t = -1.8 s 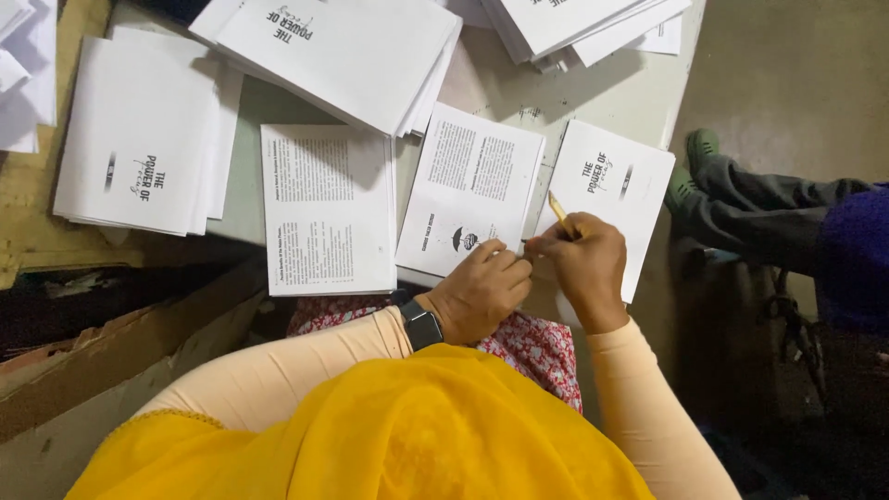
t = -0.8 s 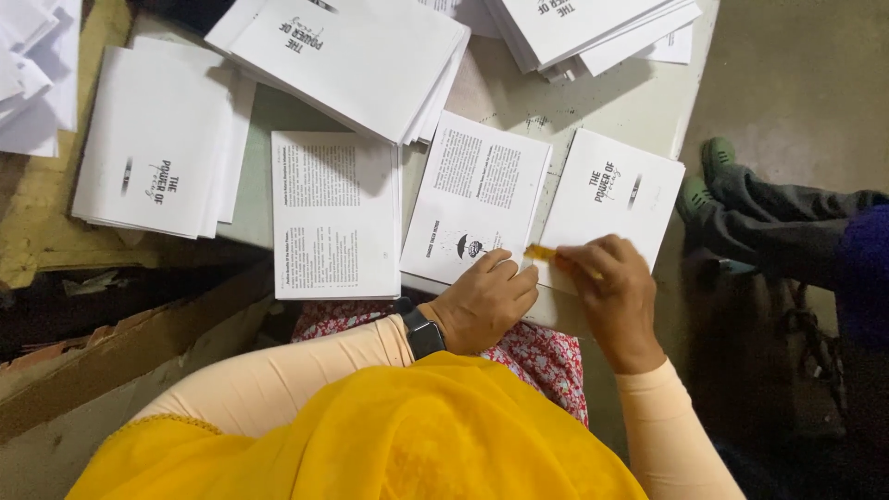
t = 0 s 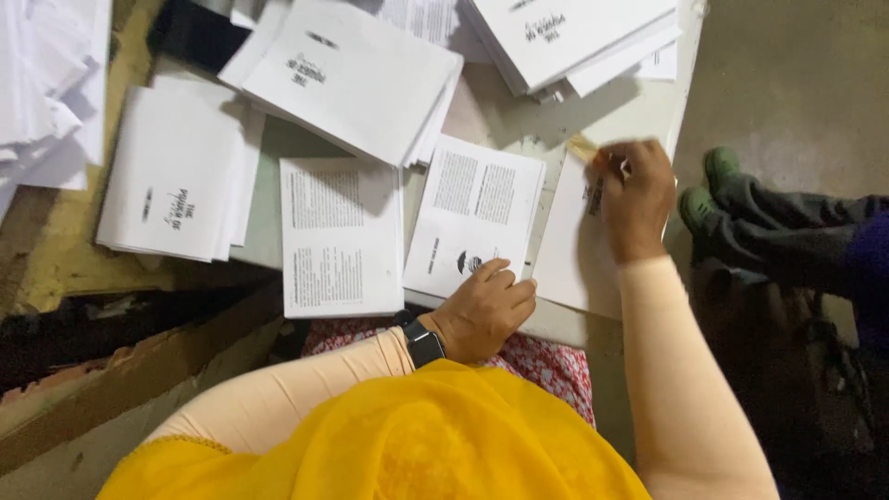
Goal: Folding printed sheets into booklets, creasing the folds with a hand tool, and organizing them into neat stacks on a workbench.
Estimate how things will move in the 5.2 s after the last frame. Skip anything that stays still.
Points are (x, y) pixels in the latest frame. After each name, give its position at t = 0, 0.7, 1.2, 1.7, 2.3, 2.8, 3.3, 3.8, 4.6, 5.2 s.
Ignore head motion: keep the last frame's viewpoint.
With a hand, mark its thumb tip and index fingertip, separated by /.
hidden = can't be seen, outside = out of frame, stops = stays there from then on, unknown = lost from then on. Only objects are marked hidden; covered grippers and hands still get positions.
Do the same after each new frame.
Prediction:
yellow creasing tool: (586, 151) (557, 252) (575, 323) (582, 307) (679, 302) (709, 324) (616, 296) (647, 303) (645, 313) (641, 317)
folded title sheet: (590, 233) (604, 244) (603, 248) (609, 253) (611, 265) (635, 265) (530, 258) (560, 254) stops
folded sheet with umbrella picture: (475, 219) (475, 219) (475, 219) (475, 219) (475, 219) (476, 238) (461, 231) (500, 226) hidden hidden
left hand: (524, 310)/(530, 305) (551, 255)/(556, 221) (556, 246)/(562, 220) (554, 276)/(566, 217) (549, 333)/(574, 217) (440, 261)/(436, 211) (435, 253)/(441, 200) (492, 267)/(488, 210) (496, 257)/(498, 237) (496, 255)/(499, 237)
right hand: (600, 157)/(604, 159) (570, 262)/(560, 248) (558, 335)/(547, 325) (572, 313)/(551, 295) (678, 319)/(690, 303) (659, 316)/(673, 316) (565, 298)/(584, 286) (595, 298)/(616, 290) (589, 302)/(616, 283) (582, 304)/(611, 284)

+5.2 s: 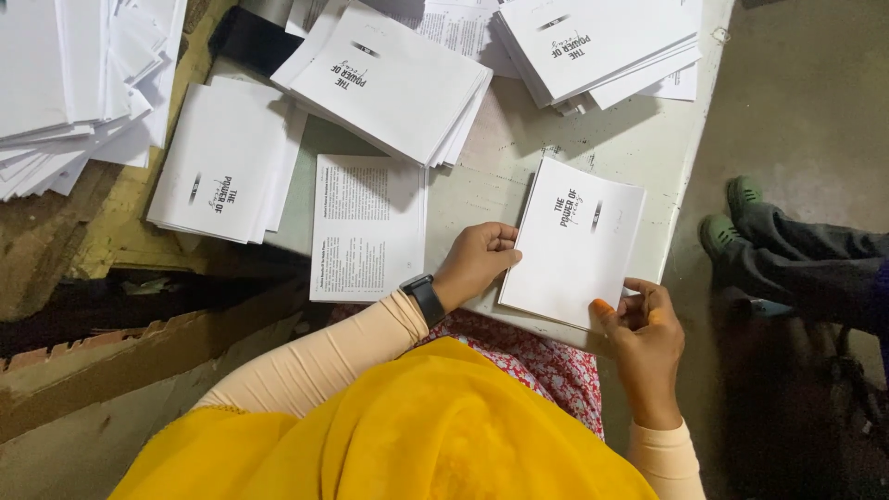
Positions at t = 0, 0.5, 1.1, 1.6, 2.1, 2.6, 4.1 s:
yellow creasing tool: (656, 317) (618, 314) (594, 295) (623, 283) (596, 277) (571, 271) (533, 358)
folded title sheet: (572, 244) (583, 251) (602, 255) (624, 254) (630, 255) (636, 256) (645, 261)
folded sheet with black picture: (368, 228) (368, 228) (368, 228) (368, 228) (365, 231) (368, 232) (501, 265)
left hand: (515, 254)/(518, 238) (532, 274)/(534, 253) (494, 295)/(513, 272) (320, 275)/(287, 257) (319, 278)/(291, 240) (319, 276)/(292, 244) (470, 378)/(458, 360)
right hand: (598, 303)/(627, 284) (571, 307)/(592, 272) (580, 287)/(599, 295) (613, 285)/(624, 241) unknown

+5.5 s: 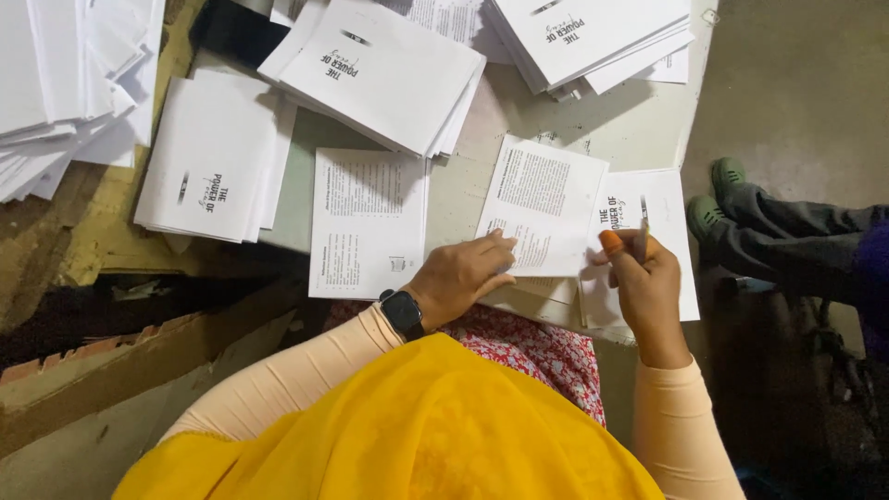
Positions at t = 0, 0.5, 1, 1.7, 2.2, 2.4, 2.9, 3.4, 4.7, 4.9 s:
yellow creasing tool: (643, 236) (607, 239) (606, 240) (506, 250) (489, 230) (479, 239) (479, 223) (502, 136) (471, 276) (469, 275)
folded sheet with black picture: (542, 208) (545, 214) (546, 216) (535, 201) (522, 196) (525, 192) (522, 179) (511, 209) (542, 218) (538, 219)
left hand: (511, 281)/(508, 264) (519, 292)/(537, 280) (521, 293)/(542, 286) (517, 302)/(527, 294) (508, 308)/(507, 307) (510, 299)/(507, 303) (516, 297)/(516, 293) (524, 297)/(527, 281) (495, 205)/(506, 183) (494, 215)/(504, 184)
right hand: (605, 230)/(604, 240) (567, 261)/(599, 224) (566, 261)/(596, 224) (500, 259)/(495, 224) (495, 248)/(490, 219) (493, 240)/(480, 229) (490, 216)/(495, 213) (511, 136)/(521, 137) (476, 287)/(475, 291) (449, 320)/(445, 315)

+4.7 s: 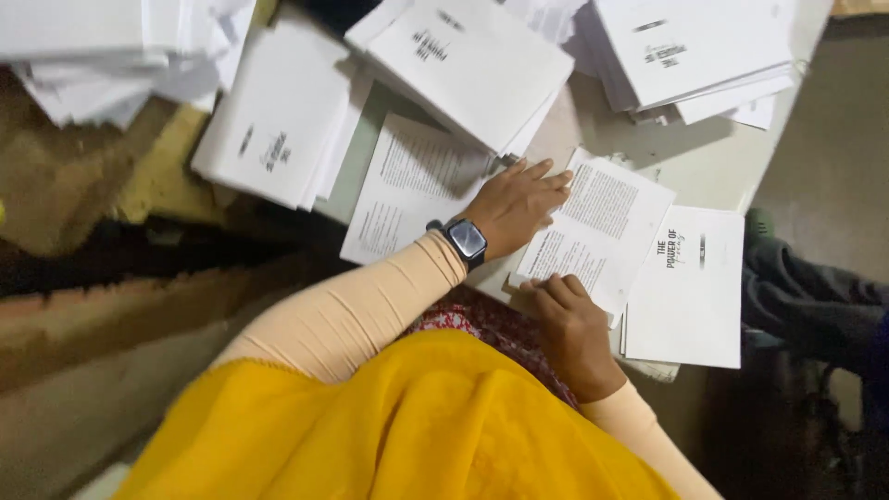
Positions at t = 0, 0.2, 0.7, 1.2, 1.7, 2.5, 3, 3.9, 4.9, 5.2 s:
yellow creasing tool: (525, 283) (523, 283) (518, 281) (706, 291) (785, 374) (737, 320) (515, 271) (445, 267) (530, 271) (657, 300)
folded title sheet: (685, 285) (685, 285) (685, 285) (685, 285) (706, 302) (661, 270) (691, 260) stops
folded sheet with black picture: (597, 236) (593, 237) (591, 236) (593, 242) (612, 253) hidden hidden hidden hidden hidden
folded sheet with text lists: (410, 187) (410, 187) (410, 187) (410, 187) (410, 187) (410, 187) (417, 210) (405, 203) (445, 223) (579, 232)
left hand: (553, 216)/(567, 195) (549, 225)/(565, 195) (536, 254)/(567, 190) (516, 294)/(566, 188) (536, 305)/(577, 210) (453, 260)/(459, 219) (360, 252)/(343, 229) (352, 258)/(343, 223) (365, 268)/(356, 257) (504, 294)/(509, 254)
right hand: (529, 296)/(527, 300) (501, 325)/(497, 320) (519, 309)/(522, 288) (701, 304)/(712, 293) (750, 350)/(762, 340) (704, 321)/(717, 332) (512, 287)/(508, 272) (456, 281)/(446, 254) (490, 285)/(499, 258) (602, 295)/(612, 277)

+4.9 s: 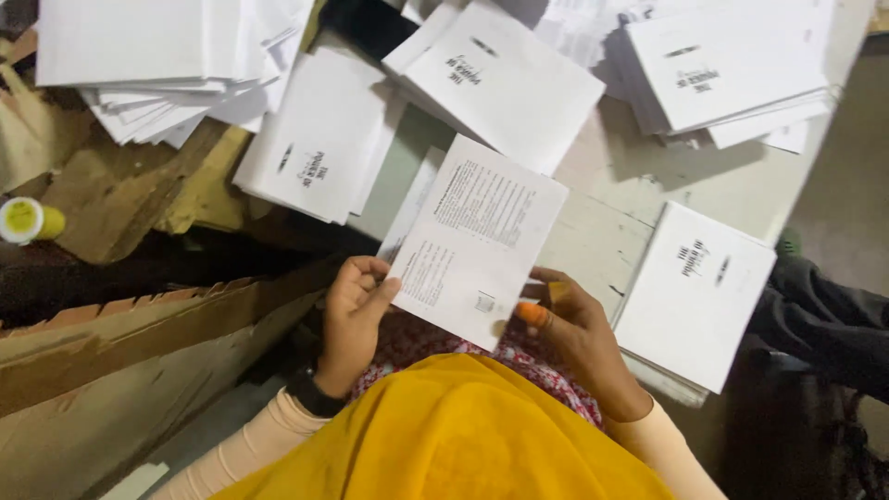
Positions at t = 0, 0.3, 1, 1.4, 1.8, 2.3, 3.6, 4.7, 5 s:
yellow creasing tool: (558, 293) (685, 328) (716, 330) (728, 310) (708, 303) (711, 305) (622, 273) (607, 199) (638, 156)
folded sheet with text lists: (476, 242) (605, 256) (636, 277) (638, 270) (645, 273) (650, 273) (644, 259) (621, 273) (621, 262)
left hand: (395, 282)/(387, 270) (531, 315)/(539, 276) (576, 328)/(583, 317) (584, 328)/(587, 316) (585, 328)/(611, 303) (582, 328)/(613, 311) (592, 340)/(605, 324) (591, 318)/(592, 310) (590, 317)/(594, 308)
right hand: (519, 305)/(527, 279) (629, 320)/(639, 303) (668, 329)/(679, 310) (684, 295)/(683, 308) (651, 307)/(686, 313) (650, 305)/(679, 304) (621, 284)/(621, 277) (622, 196)/(626, 199) (646, 163)/(650, 170)

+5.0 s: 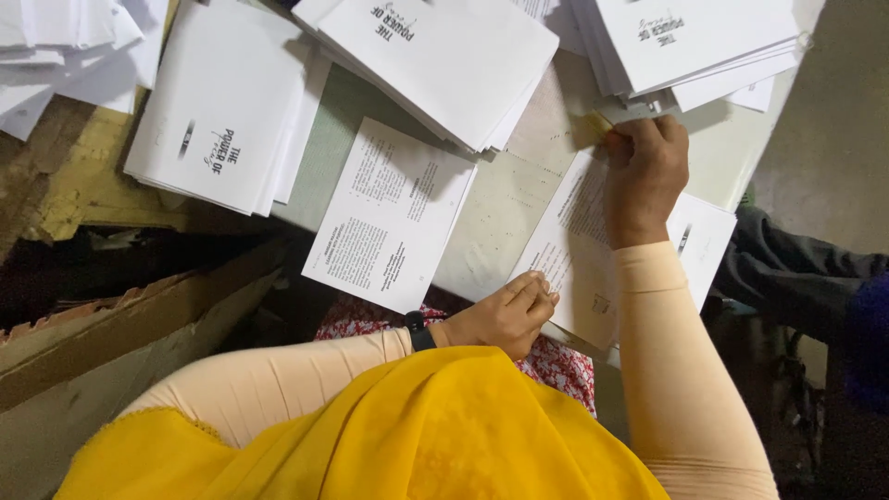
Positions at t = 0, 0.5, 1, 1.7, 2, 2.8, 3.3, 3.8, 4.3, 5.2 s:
yellow creasing tool: (600, 126) (543, 235) (518, 292) (604, 319) (709, 357) (862, 408) (776, 365) (744, 362) (722, 368) (732, 441)
folded title sheet: (699, 250) (699, 250) (699, 250) (699, 250) (676, 277) (828, 306) (716, 296) (681, 301) (678, 298) outside
folded sheet with black picture: hidden hidden hidden hidden hidden (683, 301) (683, 301) (627, 268) (601, 266) outside
folded sheet with text lists: (581, 250) (605, 231) (595, 253) (596, 262) (599, 272) (600, 273) (588, 277) (602, 284) (551, 288) (589, 259)
left hand: (549, 309)/(553, 300) (542, 283)/(531, 285) (556, 231)/(555, 215) (526, 296)/(567, 217) (521, 299)/(556, 241) (526, 304)/(563, 245) (531, 311)/(560, 257) (602, 291)/(589, 279) (578, 260)/(583, 258) (541, 256)/(540, 240)
right hand: (609, 134)/(613, 143) (560, 240)/(553, 249) (528, 300)/(520, 297) (612, 330)/(606, 329) (690, 321)/(700, 324) (797, 369)/(812, 377) (721, 351)/(731, 358) (697, 352)/(724, 390) (689, 340)/(699, 339) (821, 440)/(838, 406)

